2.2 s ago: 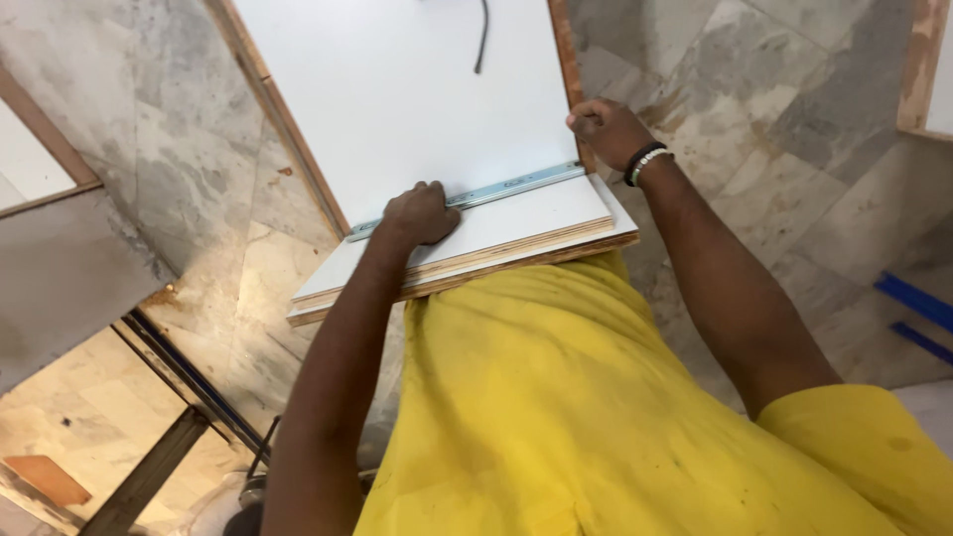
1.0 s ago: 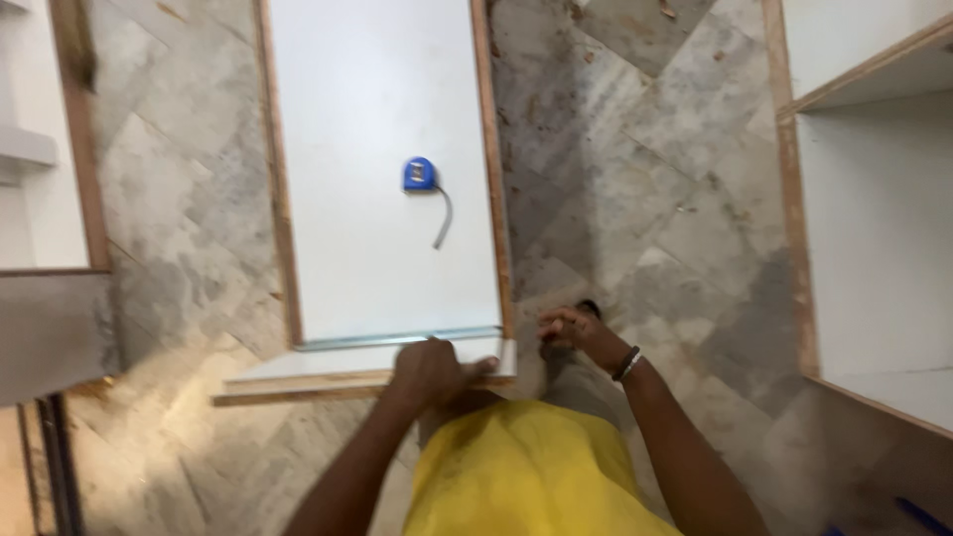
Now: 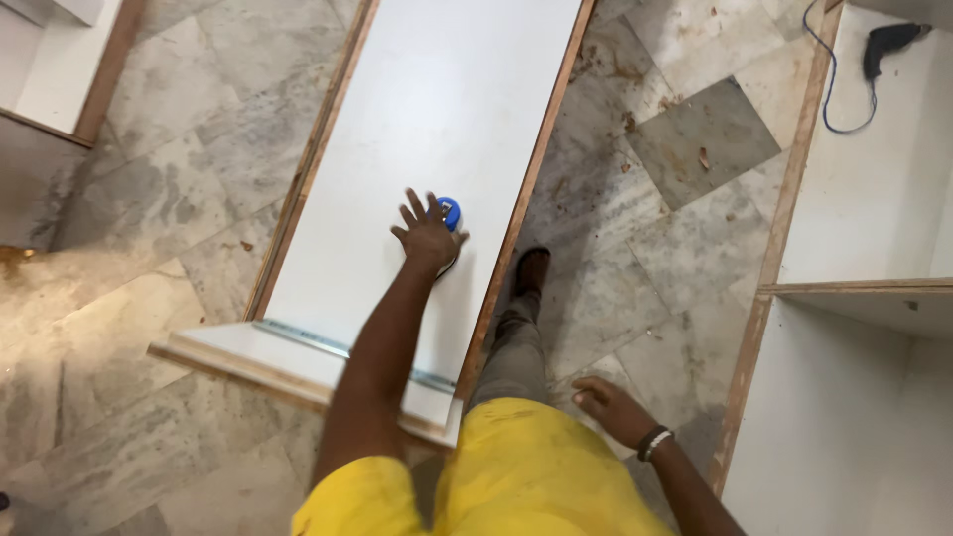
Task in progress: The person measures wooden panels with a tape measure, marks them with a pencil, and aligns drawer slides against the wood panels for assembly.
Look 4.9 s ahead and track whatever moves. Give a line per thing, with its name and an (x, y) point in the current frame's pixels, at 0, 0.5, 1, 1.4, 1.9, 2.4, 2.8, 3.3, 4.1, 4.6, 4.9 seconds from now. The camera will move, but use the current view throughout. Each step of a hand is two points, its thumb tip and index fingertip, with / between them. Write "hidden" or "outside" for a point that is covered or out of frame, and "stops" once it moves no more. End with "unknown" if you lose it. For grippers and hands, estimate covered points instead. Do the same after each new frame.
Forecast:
blue tape measure: (447, 213) (431, 278) (657, 80) outside outside outside outside outside outside outside outside
left hand: (470, 244)/(437, 199) (450, 269)/(431, 262) (649, 78)/(652, 74) outside (617, 15)/(612, 28) (565, 49)/(569, 57) (542, 54)/(567, 63) (527, 56)/(551, 64) (527, 58)/(550, 65) (533, 68)/(553, 68) (532, 74)/(551, 70)
right hand: (574, 400)/(573, 388) (620, 268)/(626, 260) (690, 77)/(647, 129) outside/(728, 3) outside outside outside outside outside outside outside

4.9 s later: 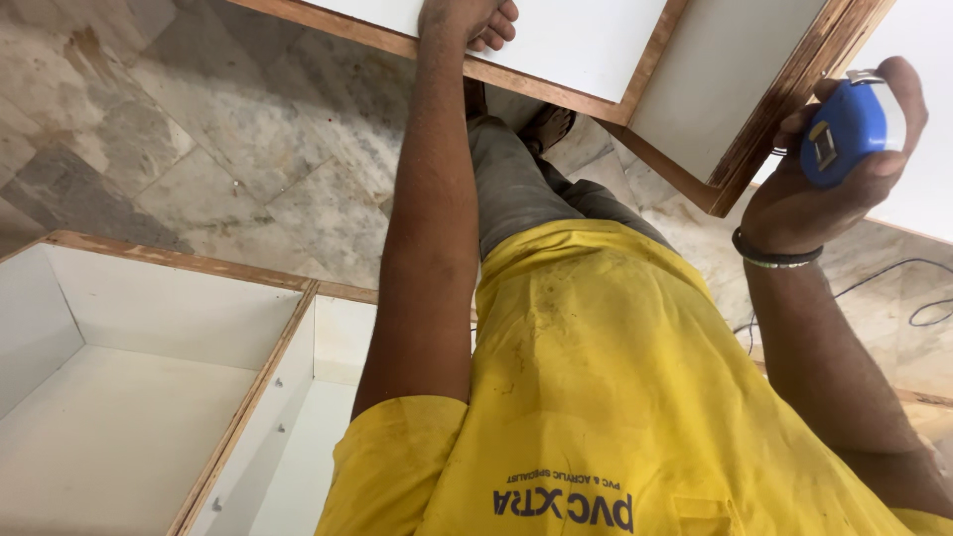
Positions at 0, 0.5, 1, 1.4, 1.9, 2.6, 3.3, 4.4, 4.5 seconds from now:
blue tape measure: (849, 131) (805, 124) (773, 126) (774, 123) (811, 137) (802, 125) (776, 110) (624, 171) (642, 157)
long white wood-edged panel: (558, 37) (558, 37) (558, 37) (558, 37) (558, 37) (558, 37) (558, 37) outside outside
left hand: outside/(504, 14) outside/(519, 28) outside/(510, 37) outside/(508, 37) outside/(538, 29) (620, 124)/(635, 105) (581, 61)/(584, 63) (365, 25)/(367, 49) (366, 15)/(380, 34)
right hand: (892, 164)/(889, 74) (817, 164)/(794, 87) (782, 179)/(758, 93) (778, 170)/(763, 91) (815, 178)/(840, 77) (801, 162)/(831, 62) (777, 150)/(800, 48) (640, 129)/(623, 138) (662, 118)/(638, 123)

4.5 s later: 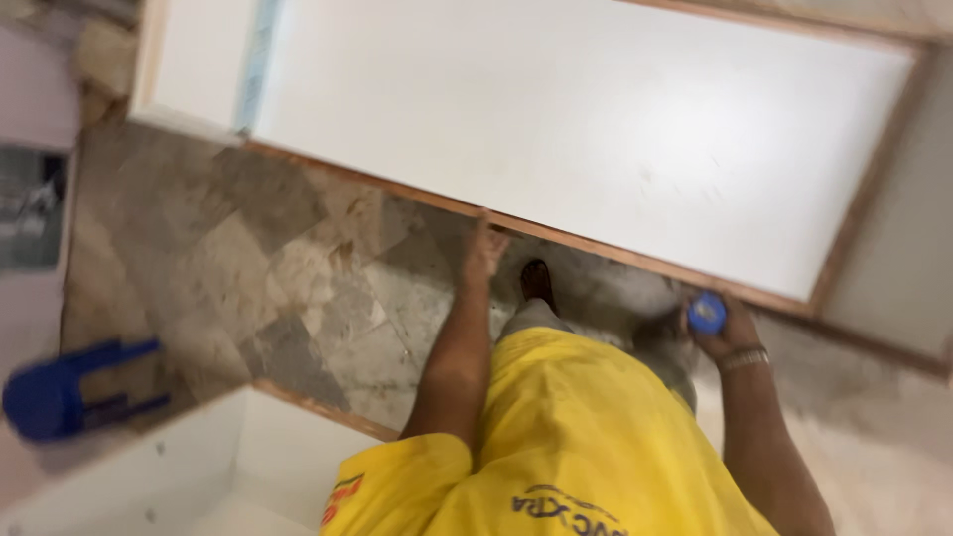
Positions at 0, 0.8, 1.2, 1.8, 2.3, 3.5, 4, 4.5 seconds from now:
blue tape measure: (707, 313) (718, 294) (710, 297) (724, 330) (671, 283) outside (846, 278) (848, 275)
long white wood-edged panel: (566, 127) (594, 125) (590, 134) (564, 128) (606, 121) stops
small white laminated plywood panel: (810, 189) (810, 189) (810, 189) (810, 189) (810, 189) (810, 189) outside outside
small white laminated plywood panel: (820, 191) (820, 191) (820, 191) (820, 191) (820, 191) (820, 191) outside outside
left hand: (480, 205)/(489, 217) (483, 194)/(493, 196) (489, 197)/(491, 200) (485, 208)/(496, 213) (556, 236)/(560, 235) outside (891, 269)/(860, 259) (883, 275)/(872, 265)
right hand: (721, 280)/(699, 284) (746, 277)/(734, 280) (733, 280)/(722, 280) (726, 311)/(717, 310) (653, 297)/(667, 258) outside (878, 213)/(915, 181) (885, 220)/(936, 184)

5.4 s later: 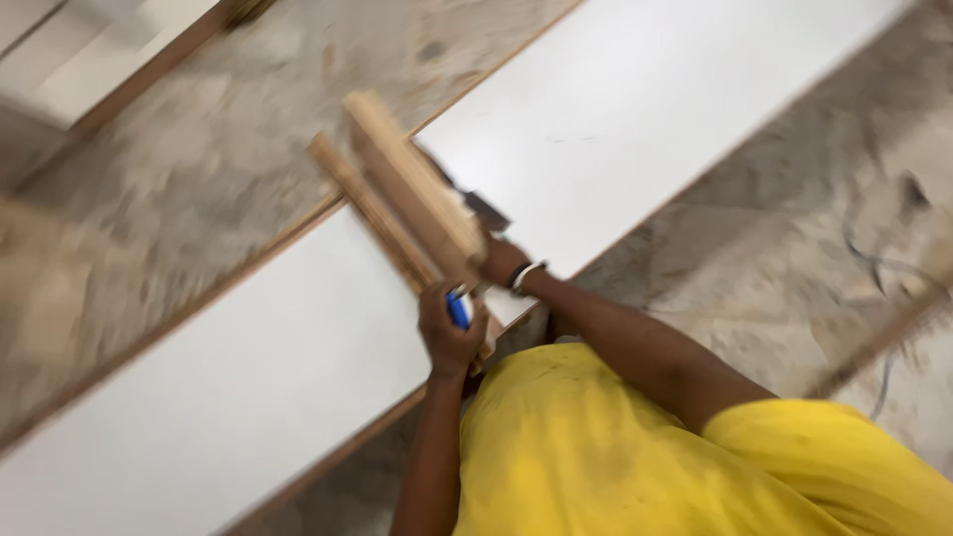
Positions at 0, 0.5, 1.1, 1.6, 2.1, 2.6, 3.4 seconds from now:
blue tape measure: (459, 308) (407, 342) (407, 374) (364, 406) (340, 346) (281, 388) (267, 418)
small white laminated plywood panel: (410, 186) (439, 225) (575, 290) (346, 297) (290, 336) (233, 351) (246, 341)
small white laminated plywood panel: (426, 173) (478, 196) (412, 220) (358, 239) (295, 325) (245, 334) (338, 288)
left hand: (479, 299)/(457, 281) (428, 332)/(415, 328) (413, 360)/(417, 361) (365, 389)/(372, 392) (351, 334)/(346, 330) (305, 381)/(286, 371) (282, 406)/(257, 405)
right hand: (467, 262)/(482, 210) (515, 262)/(525, 248) (634, 295)/(636, 292) (440, 306)/(449, 292) (398, 359)/(379, 313) (304, 428)/(316, 387) (400, 322)/(433, 282)

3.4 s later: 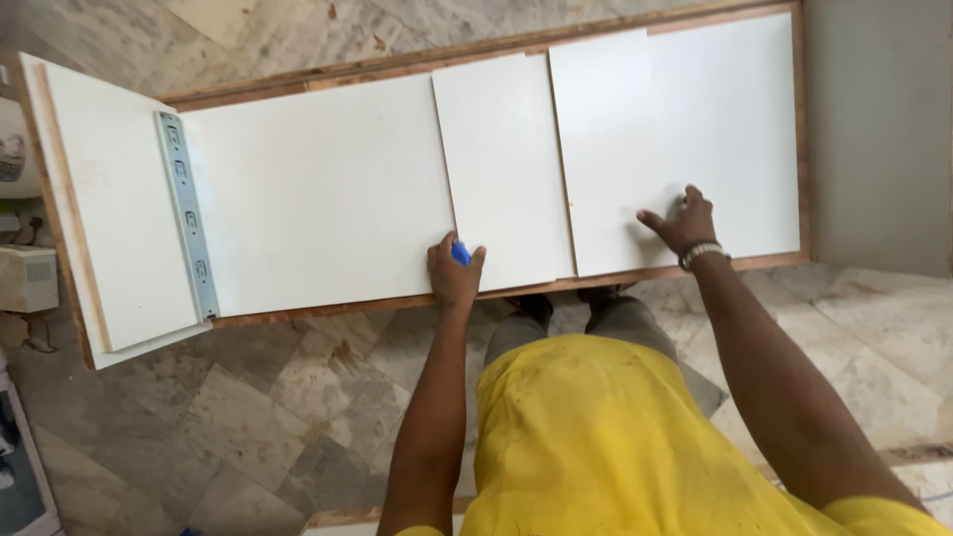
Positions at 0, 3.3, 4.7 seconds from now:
blue tape measure: (460, 253) (530, 279) hidden
small white laminated plywood panel: (502, 171) (491, 197) (414, 200)
small white laminated plywood panel: (610, 153) (588, 197) (506, 184)
left hand: (481, 249)/(452, 234) (554, 296)/(536, 252) (471, 294)/(436, 272)
right hand: (638, 219)/(690, 191) (575, 165)/(589, 119) (556, 251)/(557, 206)

